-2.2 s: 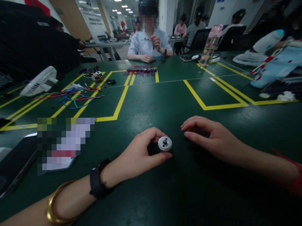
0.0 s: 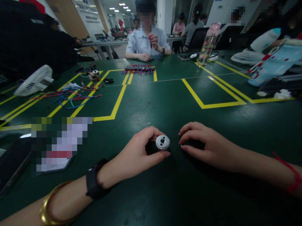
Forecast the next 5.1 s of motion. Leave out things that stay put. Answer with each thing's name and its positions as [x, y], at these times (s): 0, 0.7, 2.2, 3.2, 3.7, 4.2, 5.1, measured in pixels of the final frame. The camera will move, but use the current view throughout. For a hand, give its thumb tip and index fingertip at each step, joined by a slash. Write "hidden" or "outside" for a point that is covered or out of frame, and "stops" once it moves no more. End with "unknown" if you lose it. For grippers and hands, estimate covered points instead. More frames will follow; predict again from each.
tiny dark metal ring: [181, 145] [182, 148] hidden [164, 140] stops
right hand: [185, 148]/[182, 146] [189, 137]/[186, 136] [163, 146]/[160, 143] [171, 142]/[164, 137] [192, 124]/[190, 124] [192, 125]/[189, 126] [190, 130]/[189, 132]

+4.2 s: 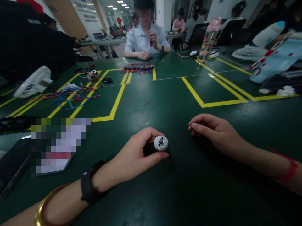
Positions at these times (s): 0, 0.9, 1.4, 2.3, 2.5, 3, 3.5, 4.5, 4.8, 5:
tiny dark metal ring: [161, 141] [161, 141] [161, 141] [179, 147] [178, 147] [178, 147] [160, 141] stops
right hand: [190, 125]/[188, 126] [189, 130]/[187, 133] [185, 145]/[179, 142] [183, 150]/[179, 142] [189, 129]/[187, 126] [184, 150]/[179, 146] [164, 144]/[159, 142] [187, 130]/[185, 130] [176, 145]/[171, 143] [165, 142]/[159, 139]

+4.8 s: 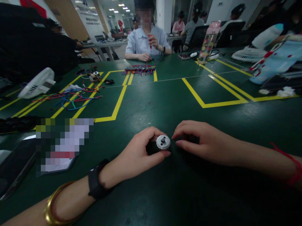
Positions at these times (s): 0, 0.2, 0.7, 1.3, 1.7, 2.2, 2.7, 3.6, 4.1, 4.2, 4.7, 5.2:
tiny dark metal ring: [164, 141] [163, 140] [180, 147] [181, 147] [181, 147] [181, 147] [163, 140] [163, 141] [163, 140] [163, 140] [179, 139] [182, 146]
right hand: [178, 144]/[173, 142] [167, 142]/[162, 139] [184, 152]/[180, 148] [188, 134]/[185, 133] [188, 135]/[184, 134] [186, 144]/[182, 140] [166, 141]/[163, 138] [188, 137]/[184, 135] [182, 151]/[173, 144] [177, 145]/[169, 137] [182, 141]/[181, 140] [189, 133]/[185, 130]

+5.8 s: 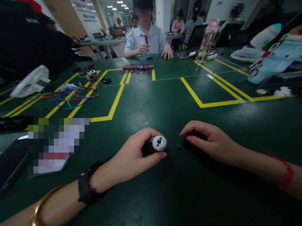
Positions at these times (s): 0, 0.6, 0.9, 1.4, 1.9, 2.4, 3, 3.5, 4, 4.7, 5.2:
tiny dark metal ring: [179, 146] [168, 136] [160, 141] [160, 142] [159, 142] [159, 139] [180, 147] [180, 147] [177, 138] [161, 142] [160, 142]
right hand: [188, 138]/[182, 137] [173, 139]/[169, 136] [164, 146]/[159, 141] [186, 129]/[182, 122] [183, 135]/[179, 131] [165, 140]/[162, 138] [186, 137]/[182, 131] [187, 134]/[184, 132] [181, 138]/[177, 137] [169, 137]/[165, 133] [187, 124]/[184, 123]

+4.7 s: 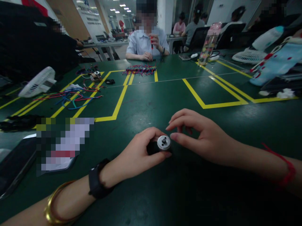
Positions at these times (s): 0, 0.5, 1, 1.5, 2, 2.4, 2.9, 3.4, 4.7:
tiny dark metal ring: [164, 141] [163, 141] [163, 141] [164, 141] [179, 137] [181, 147] [182, 148] [182, 148] [164, 141]
right hand: [173, 137]/[169, 132] [190, 124]/[187, 124] [188, 127]/[186, 126] [180, 140]/[175, 138] [182, 139]/[180, 138] [186, 150]/[180, 147] [188, 138]/[183, 135] [189, 139]/[185, 138] [168, 143]/[163, 140]

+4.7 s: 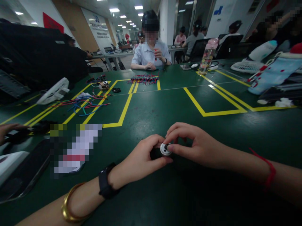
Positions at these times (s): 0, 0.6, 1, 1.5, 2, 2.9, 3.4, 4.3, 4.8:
tiny dark metal ring: [166, 146] [167, 147] [166, 146] [167, 146] [182, 151] [183, 151] [167, 146] stops
right hand: [170, 148]/[165, 146] [175, 146]/[169, 139] [189, 146]/[185, 145] [172, 150]/[166, 145] [187, 153]/[184, 152] [188, 156]/[183, 151] [170, 149]/[166, 147] [187, 145]/[183, 145] [170, 149]/[166, 144]

